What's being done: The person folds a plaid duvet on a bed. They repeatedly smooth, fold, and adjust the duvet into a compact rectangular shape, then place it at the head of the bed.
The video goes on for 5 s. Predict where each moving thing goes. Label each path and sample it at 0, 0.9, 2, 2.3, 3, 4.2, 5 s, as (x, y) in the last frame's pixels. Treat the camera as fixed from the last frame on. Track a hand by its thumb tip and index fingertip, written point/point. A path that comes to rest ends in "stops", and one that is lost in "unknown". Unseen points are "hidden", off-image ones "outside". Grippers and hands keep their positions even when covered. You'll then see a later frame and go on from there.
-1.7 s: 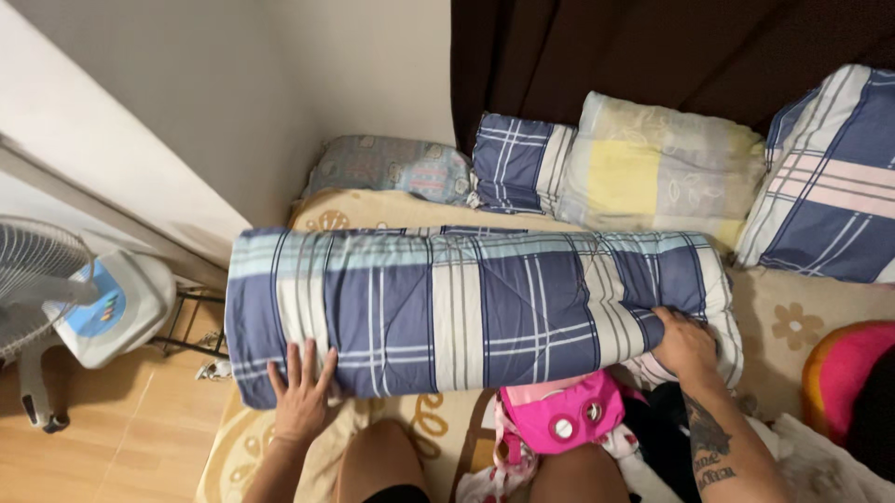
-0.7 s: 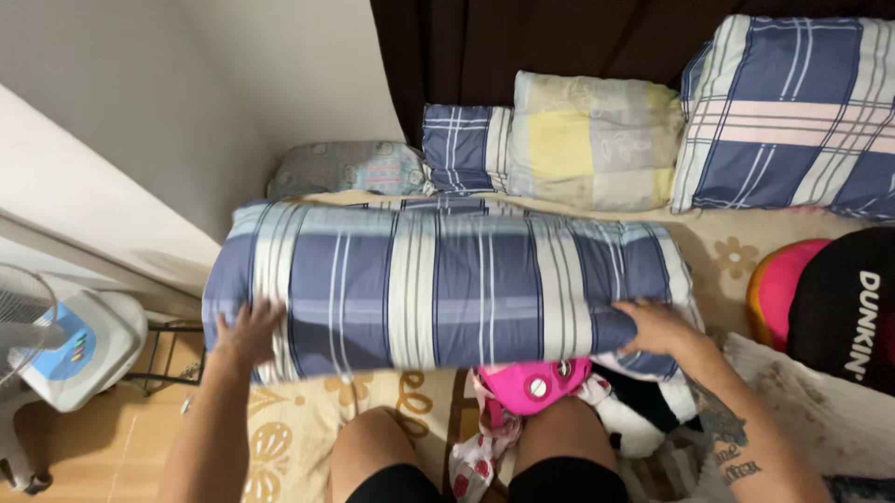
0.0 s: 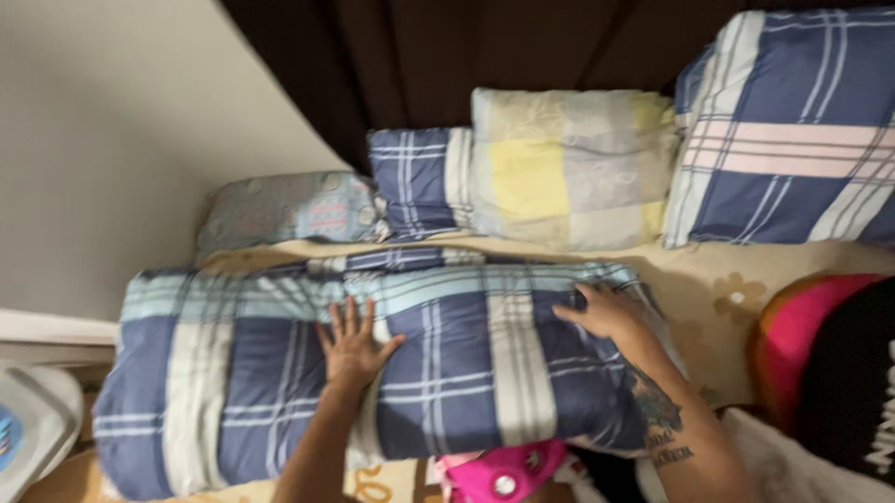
blue plaid duvet: (385, 366) (467, 219) (467, 219) (467, 219) (467, 219) (358, 330) (346, 214)
yellow and grey checked pillow: (571, 168) (610, 149) (602, 166) (584, 158) (568, 164) (696, 197) (696, 197)
left hand: (404, 340)/(368, 296) (497, 180)/(458, 174) (564, 214)/(546, 164) (563, 227)/(578, 159) (547, 242)/(542, 185) (177, 326)/(183, 311) (257, 280)/(194, 264)
right hand: (559, 307)/(581, 280) (640, 193)/(670, 146) (601, 247)/(618, 179) (588, 227)/(615, 171) (586, 235)/(606, 180) (646, 218)/(669, 182) (435, 259)/(450, 202)

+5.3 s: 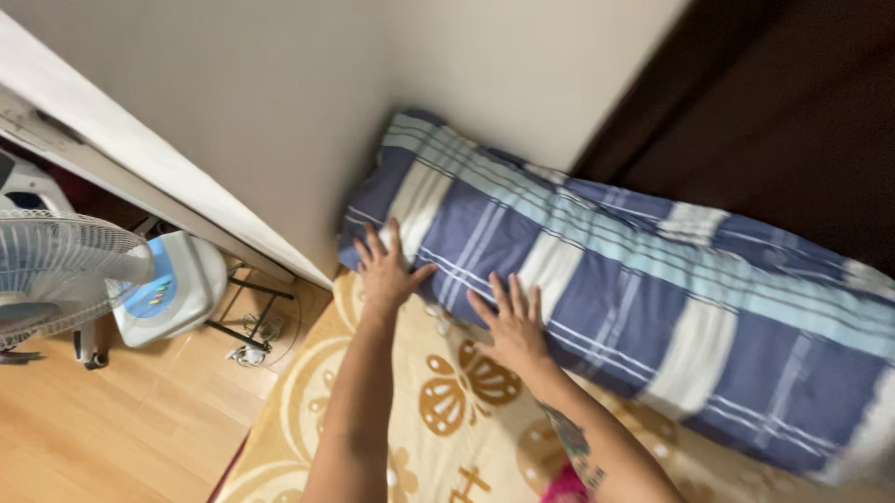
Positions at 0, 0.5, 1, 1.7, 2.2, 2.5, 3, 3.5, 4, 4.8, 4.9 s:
blue plaid duvet: (608, 293) (601, 280) (611, 276) (620, 259) (626, 270) (633, 294) (619, 280) (615, 295) (599, 286) (645, 281) (637, 273)
left hand: (436, 272)/(391, 221) (428, 240)/(406, 200) (434, 229)/(410, 194) (435, 186)/(416, 146) (455, 253)/(420, 199) (442, 252)/(414, 198) (543, 336)/(547, 279) (592, 354)/(592, 282) (685, 358)/(722, 322) (794, 355)/(835, 262) (807, 346)/(821, 250)
right hand: (477, 347)/(471, 290) (478, 280)/(483, 226) (488, 278)/(489, 230) (465, 211)/(479, 164) (483, 212)/(502, 174) (579, 352)/(607, 300) (634, 348)/(663, 294) (767, 436)/(814, 384) (767, 443)/(797, 412) (857, 372)/outside (851, 346)/outside

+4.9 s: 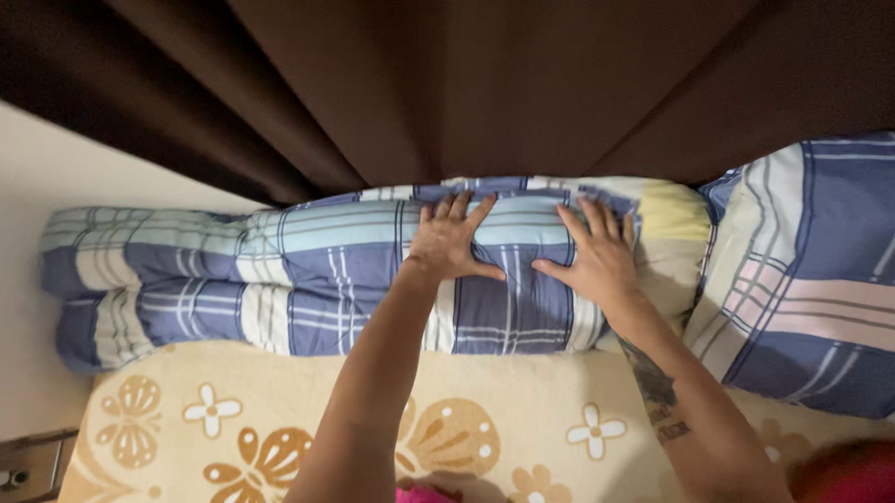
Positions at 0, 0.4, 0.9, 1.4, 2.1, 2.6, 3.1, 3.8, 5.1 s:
blue plaid duvet: (357, 272) (338, 281) (348, 288) (393, 276) (362, 286) (356, 276) (356, 276) (338, 280) (290, 330)
left hand: (504, 283)/(491, 194) (508, 254)/(478, 199) (473, 296)/(447, 246) (365, 291)/(317, 240) (379, 296)/(320, 266) (358, 466)/(312, 425) (207, 467)/(150, 441) (149, 320)/(93, 287) outside
right hand: (536, 269)/(562, 209) (534, 242)/(557, 212) (532, 240)/(554, 208) (512, 278)/(540, 227) (521, 292)/(542, 248) (584, 429)/(624, 402) (347, 390)/(395, 345) (287, 385)/(338, 359) outside

